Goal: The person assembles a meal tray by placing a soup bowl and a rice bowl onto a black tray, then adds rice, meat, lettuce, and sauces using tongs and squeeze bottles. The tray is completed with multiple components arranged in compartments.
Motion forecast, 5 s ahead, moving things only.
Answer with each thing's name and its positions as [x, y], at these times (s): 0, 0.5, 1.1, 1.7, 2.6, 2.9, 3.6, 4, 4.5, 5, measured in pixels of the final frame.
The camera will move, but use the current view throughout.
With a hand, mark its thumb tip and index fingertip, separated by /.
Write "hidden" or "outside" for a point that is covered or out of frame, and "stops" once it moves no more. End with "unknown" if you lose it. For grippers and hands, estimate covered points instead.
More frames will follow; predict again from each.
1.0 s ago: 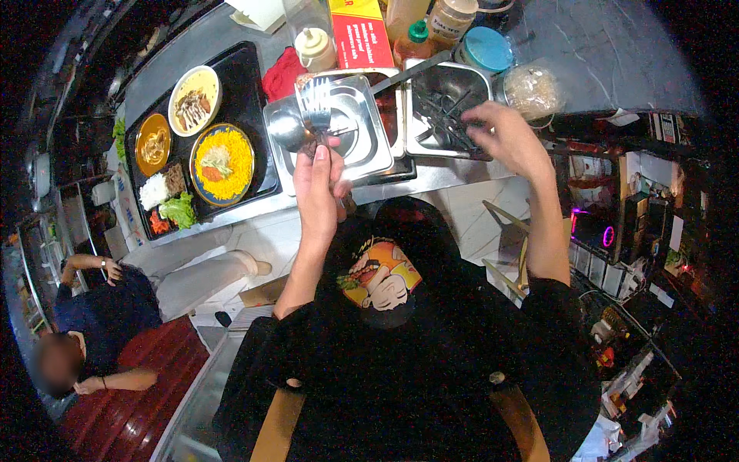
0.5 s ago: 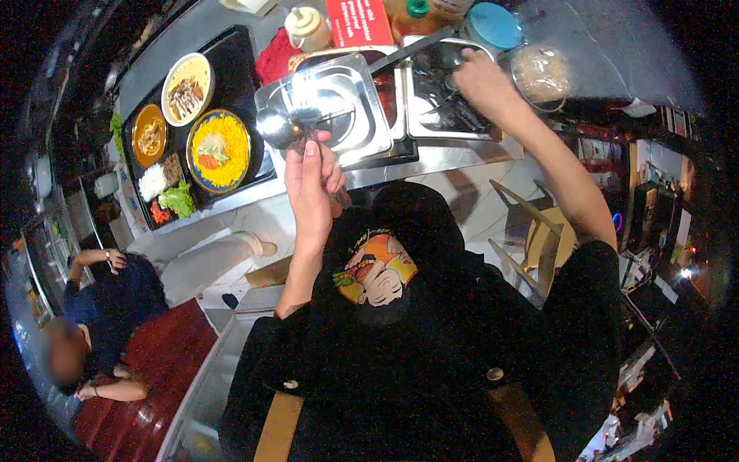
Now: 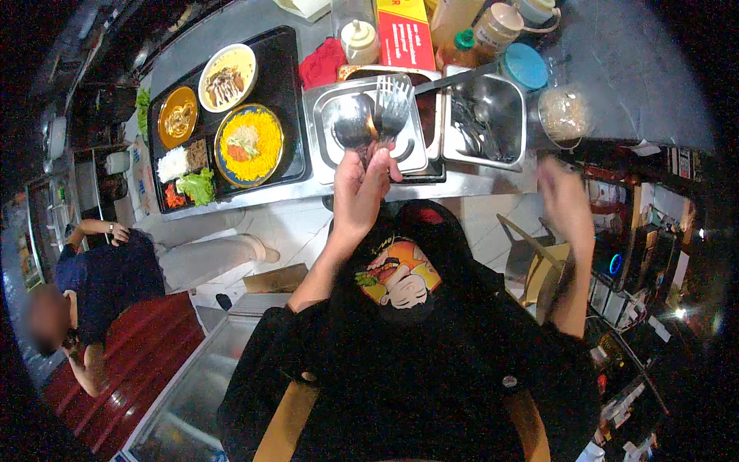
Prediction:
metal spoon and fork bunch: [372, 133] [386, 132] [438, 200] [387, 254] [148, 132] [166, 123] hidden hidden hidden hidden
left hand: [381, 149]/[392, 149] [397, 146]/[405, 149] [423, 225]/[429, 219] [396, 264]/[380, 257] [153, 134]/[153, 140] [171, 130]/[168, 133] [133, 142]/[124, 128] [608, 291]/[590, 298] [667, 213]/[655, 230] [671, 197]/[665, 203]
right hand: [544, 172]/[545, 170] [497, 198]/[480, 198] [478, 198]/[461, 187] [410, 189]/[390, 190] [292, 164]/[284, 173] [326, 197]/[318, 205] [468, 282]/[469, 277] [530, 273]/[530, 267] [637, 250]/[636, 247] [672, 208]/[674, 204]

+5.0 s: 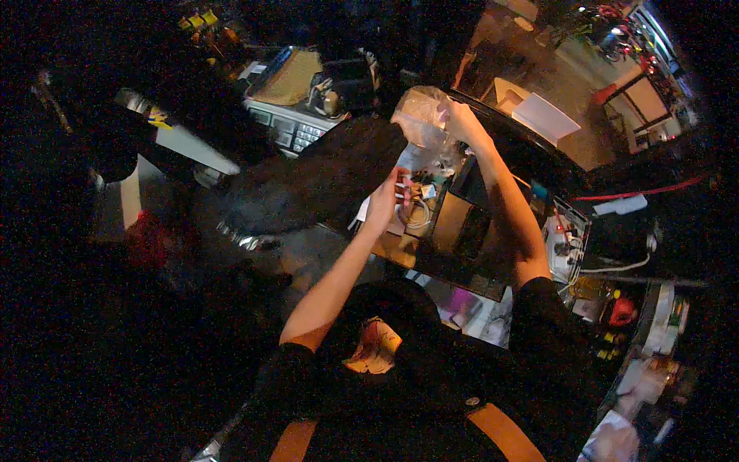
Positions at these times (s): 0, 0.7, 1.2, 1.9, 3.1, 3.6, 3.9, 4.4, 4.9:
clear plastic napkin bag: [424, 119] [422, 108] [420, 109] [419, 109] [424, 91] [431, 107] stops
white paper napkins: hidden hidden hidden hidden [475, 100] [428, 176] [416, 202] [403, 200] [405, 199]
left hand: [392, 165]/[410, 175] [410, 129]/[419, 138] [409, 127]/[417, 134] [411, 123]/[413, 132] [441, 123]/[417, 102] [392, 138]/[424, 136] [413, 189]/[418, 186] [402, 187]/[411, 181] [403, 183]/[406, 168]
right hand: [445, 119]/[439, 109] [436, 112]/[431, 106] [433, 104]/[429, 100] [429, 109]/[424, 103] [504, 100]/[506, 96] [449, 156]/[450, 153] [430, 178]/[435, 173] [407, 199]/[413, 191] [417, 195]/[418, 189]

